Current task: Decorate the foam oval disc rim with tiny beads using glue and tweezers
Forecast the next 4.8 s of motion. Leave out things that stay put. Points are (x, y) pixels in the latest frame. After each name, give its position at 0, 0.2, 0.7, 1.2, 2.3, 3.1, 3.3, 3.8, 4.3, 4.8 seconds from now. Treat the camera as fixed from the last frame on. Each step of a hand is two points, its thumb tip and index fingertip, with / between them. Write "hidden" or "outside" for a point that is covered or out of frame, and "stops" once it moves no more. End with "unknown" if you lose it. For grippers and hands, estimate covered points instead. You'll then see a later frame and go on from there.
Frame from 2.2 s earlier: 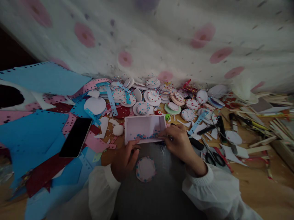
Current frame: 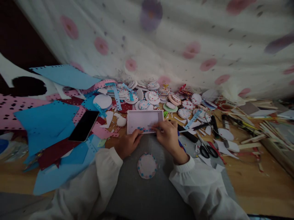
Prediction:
teal tweezers: (157, 128) (157, 127) (169, 140) (162, 140) (160, 140) (161, 140) (159, 141) (137, 145) (135, 152) (137, 153)
blue hot glue gun: (181, 145) (181, 145) (181, 145) (181, 145) (181, 145) (181, 145) (181, 145) (181, 145) (173, 134) (169, 135)
left hand: (142, 136)/(143, 133) (141, 136)/(143, 133) (142, 137)/(144, 132) (144, 139)/(147, 138) (146, 139)/(148, 138) (145, 138)/(148, 138) (146, 139)/(148, 144) (142, 131)/(140, 141) (144, 138)/(139, 146) (145, 141)/(140, 148)
right hand: (155, 127)/(153, 128) (156, 126)/(155, 128) (161, 137)/(162, 138) (158, 139)/(159, 140) (159, 140)/(159, 141) (160, 140)/(160, 142) (162, 143)/(160, 144) (168, 137)/(167, 134) (173, 141)/(179, 137) (168, 142)/(171, 134)

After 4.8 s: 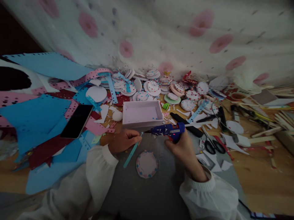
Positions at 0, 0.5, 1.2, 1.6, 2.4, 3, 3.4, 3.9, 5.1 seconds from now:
teal tweezers: (132, 152) (133, 152) (132, 152) (136, 147) (177, 134) (160, 139) stops
left hand: (142, 138)/(137, 146) (142, 138)/(137, 146) (142, 138)/(137, 146) (140, 130)/(140, 140) (145, 149)/(135, 160) (146, 159)/(133, 162) (146, 159)/(133, 163) (146, 160)/(134, 163) (145, 161)/(133, 164)
right hand: (168, 138)/(172, 129) (168, 138)/(171, 128) (168, 136)/(174, 130) (164, 136)/(164, 129) (169, 133)/(169, 134) (156, 139)/(157, 141) (156, 139)/(156, 142) stops

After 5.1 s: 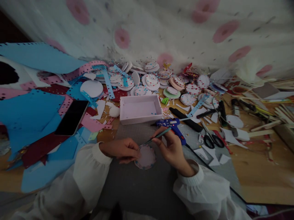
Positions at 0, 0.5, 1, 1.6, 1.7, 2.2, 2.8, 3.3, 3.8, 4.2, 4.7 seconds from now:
teal tweezers: (158, 135) (159, 137) (159, 140) (157, 145) (157, 146) (156, 148) (160, 153) (161, 146) (160, 146) (189, 133) (184, 126)
left hand: (143, 158)/(131, 161) (144, 157)/(130, 160) (143, 157)/(131, 160) (143, 154)/(132, 160) (143, 154)/(132, 160) (144, 154)/(133, 160) (143, 153)/(132, 160) (144, 143)/(140, 151) (145, 143)/(139, 148) (143, 140)/(139, 149) (141, 143)/(146, 143)
right hand: (153, 137)/(154, 139) (154, 139)/(154, 140) (153, 141)/(153, 143) (154, 144)/(152, 148) (154, 144)/(151, 149) (153, 145)/(153, 146) (153, 156)/(153, 157) (154, 148)/(153, 146) (153, 149)/(151, 146) (177, 133)/(178, 131) (178, 127)/(178, 125)

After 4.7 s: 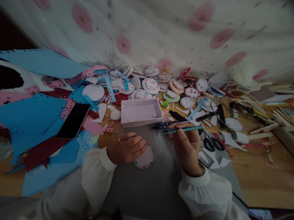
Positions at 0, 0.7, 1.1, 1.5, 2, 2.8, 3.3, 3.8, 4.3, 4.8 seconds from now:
teal tweezers: (184, 130) (186, 130) (173, 163) (188, 156) (164, 140) (190, 126) (162, 118) (161, 122) (158, 122) (156, 123)
left hand: (143, 146)/(147, 146) (135, 158)/(121, 166) outside/(157, 211) (177, 202)/(161, 195) (127, 126)/(127, 117) (132, 132)/(130, 129) stops
right hand: (179, 130)/(178, 128) (180, 132)/(177, 131) (165, 172)/(156, 166) (170, 159)/(167, 160) (162, 140)/(159, 138) (179, 124)/(179, 122) (153, 120)/(154, 117) (153, 122)/(154, 120) (153, 122)/(153, 122) (153, 123)/(155, 123)

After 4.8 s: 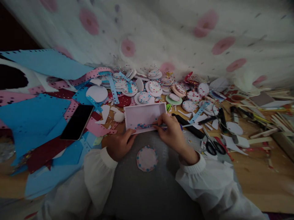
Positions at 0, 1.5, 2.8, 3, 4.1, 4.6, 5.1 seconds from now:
teal tweezers: (160, 126) (179, 130) (166, 139) (169, 139) (143, 138) (132, 149) (133, 155)
left hand: (136, 135)/(134, 132) (136, 134)/(134, 132) (146, 136)/(146, 136) (146, 135)/(146, 136) (143, 134)/(137, 150) (139, 135)/(135, 146) (143, 140)/(137, 150)
right hand: (157, 125)/(160, 126) (173, 127)/(187, 134) (163, 139)/(176, 144) (165, 138)/(177, 140) (152, 148)/(149, 157) (172, 140)/(184, 133) (177, 137)/(187, 132)

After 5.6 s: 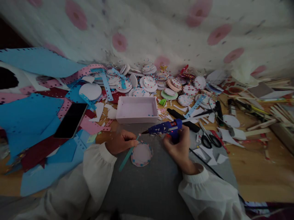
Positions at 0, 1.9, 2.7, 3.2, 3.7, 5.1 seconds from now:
teal tweezers: (129, 154) hidden (162, 134) (157, 137) stops
right hand: (166, 135)/(174, 128) (131, 143)/(126, 144) (158, 135)/(159, 136) (154, 138)/(155, 140) (153, 139)/(154, 140) (155, 137)/(155, 138)

